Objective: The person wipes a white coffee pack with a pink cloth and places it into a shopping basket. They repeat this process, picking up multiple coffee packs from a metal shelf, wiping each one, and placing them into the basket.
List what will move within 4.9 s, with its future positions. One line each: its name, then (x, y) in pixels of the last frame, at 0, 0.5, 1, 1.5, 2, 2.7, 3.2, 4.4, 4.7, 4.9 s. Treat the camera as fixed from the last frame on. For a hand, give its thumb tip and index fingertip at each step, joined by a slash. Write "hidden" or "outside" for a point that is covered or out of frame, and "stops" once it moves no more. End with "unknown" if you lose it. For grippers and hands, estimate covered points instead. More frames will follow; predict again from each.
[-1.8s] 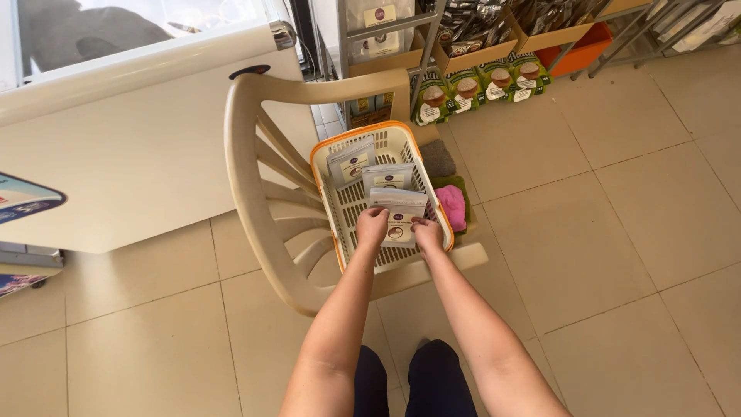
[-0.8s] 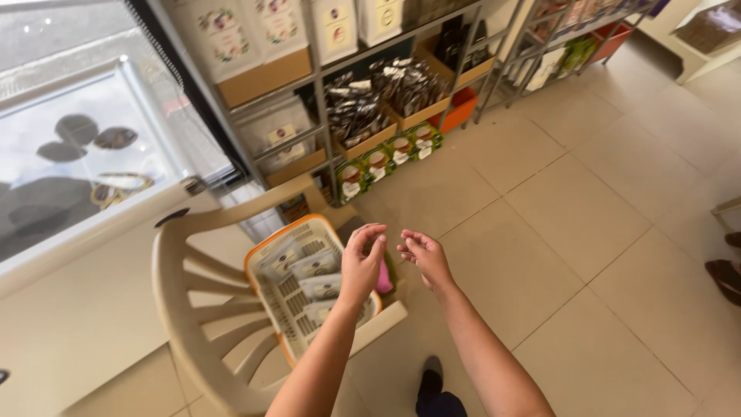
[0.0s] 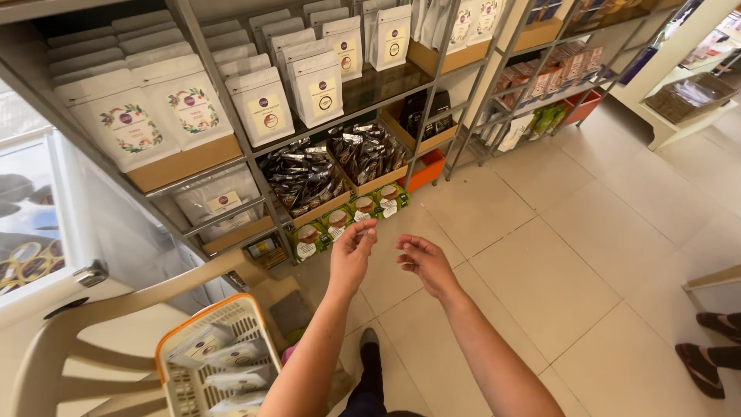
white coffee pack with black seal: (393, 38) (393, 38) (393, 38) (393, 38) (385, 38) (416, 64) (397, 118) (260, 267) (226, 285) (228, 292)
left hand: (372, 231)/(375, 223) (397, 122)/(399, 118) (400, 66)/(397, 62) (386, 43)/(378, 42) (378, 46)/(374, 45) (405, 72)/(401, 70) (384, 127)/(381, 124) (236, 286)/(236, 280) (202, 303)/(203, 297) (208, 309)/(210, 303)
right hand: (407, 247)/(400, 239) (427, 140)/(421, 137) (425, 78)/(420, 76) (406, 41)/(404, 40) (399, 43)/(397, 42) (435, 71)/(432, 70) (418, 123)/(413, 121) (291, 269)/(287, 265) (258, 286)/(254, 281) (257, 286)/(253, 283)

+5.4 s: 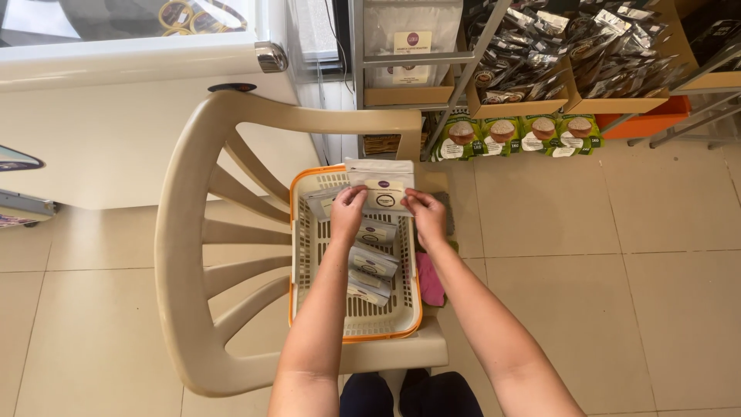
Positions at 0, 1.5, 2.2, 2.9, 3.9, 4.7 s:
left hand: (364, 191)/(367, 189) (384, 206)/(387, 201) outside outside outside outside
right hand: (410, 195)/(407, 189) (425, 211)/(418, 201) (715, 235)/(686, 224) outside outside outside

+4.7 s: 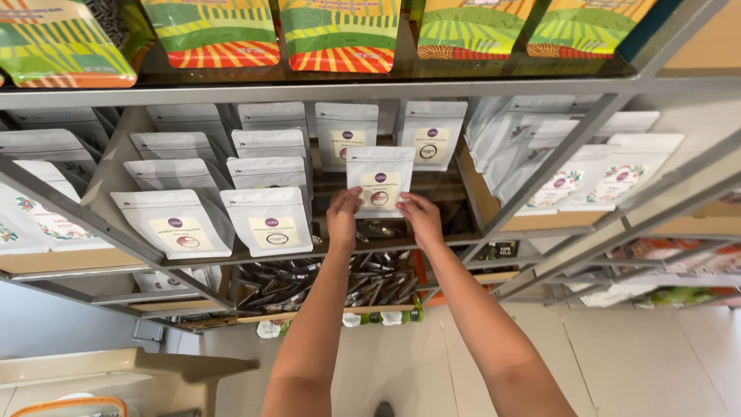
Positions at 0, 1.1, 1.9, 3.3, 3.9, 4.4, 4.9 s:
white coffee pack with red seal: (380, 182) (323, 361) outside outside outside outside outside
left hand: (353, 195)/(360, 189) (271, 401)/(288, 379) outside outside outside outside outside
right hand: (406, 199)/(401, 195) (369, 387)/(363, 373) outside outside outside outside outside

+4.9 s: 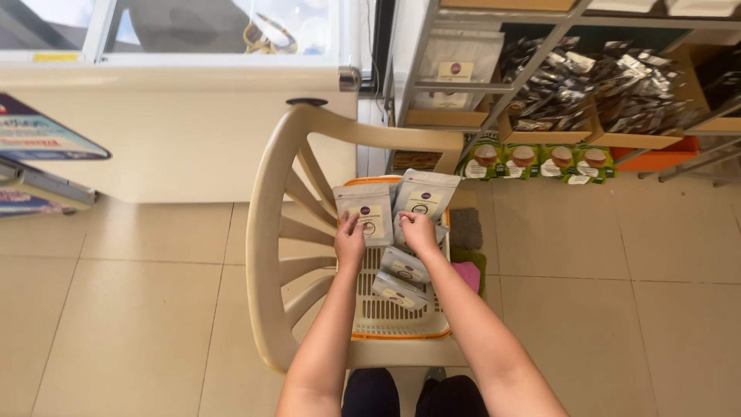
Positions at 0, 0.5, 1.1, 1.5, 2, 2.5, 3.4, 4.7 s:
white coffee pack with red seal: (366, 214) (345, 229) stops
left hand: (358, 223)/(358, 214) (523, 226)/(525, 215) outside outside outside outside outside outside
right hand: (403, 217)/(401, 213) (521, 225)/(515, 211) outside outside outside outside outside outside

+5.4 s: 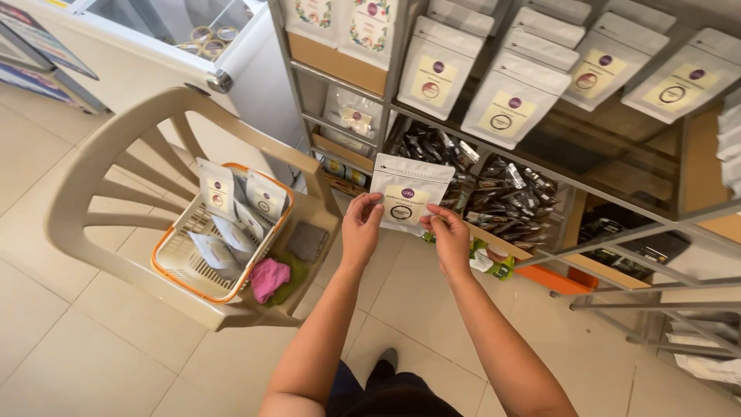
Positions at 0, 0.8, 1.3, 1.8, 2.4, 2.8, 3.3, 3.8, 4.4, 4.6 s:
white coffee pack with black seal: (408, 196) (266, 178) (257, 168) (259, 173) (272, 172) stops
left hand: (380, 206)/(380, 198) (239, 174)/(245, 174) (233, 162)/(239, 162) (236, 164)/(243, 167) (312, 172)/(317, 168) (444, 185)/(450, 183) (559, 171)/(563, 167) (582, 128)/(581, 118) (577, 79)/(562, 65) (568, 74)/(552, 58)
right hand: (433, 217)/(428, 208) (289, 203)/(287, 196) (274, 193)/(273, 186) (274, 194)/(274, 188) (332, 187)/(329, 181) (477, 205)/(472, 198) (587, 196)/(580, 189) (610, 152)/(603, 148) (618, 96)/(614, 91) (605, 91)/(602, 86)

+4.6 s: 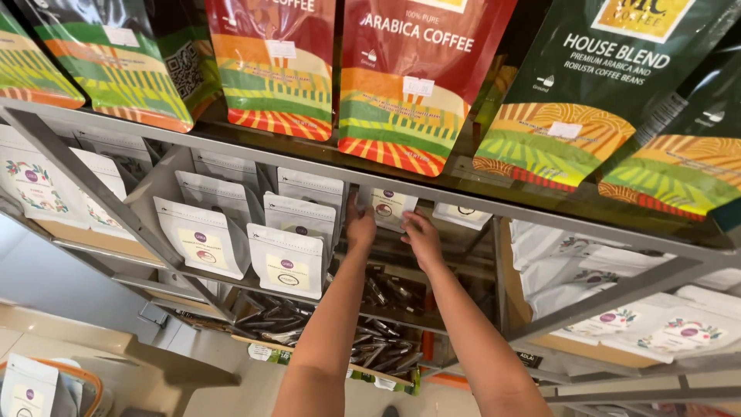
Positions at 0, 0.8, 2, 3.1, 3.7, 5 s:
white coffee pack with red seal: (388, 206) (413, 264) outside outside outside outside
left hand: (370, 205)/(353, 190) (392, 275)/(392, 260) outside outside outside outside
right hand: (406, 220)/(404, 214) (436, 282)/(433, 273) outside outside outside outside

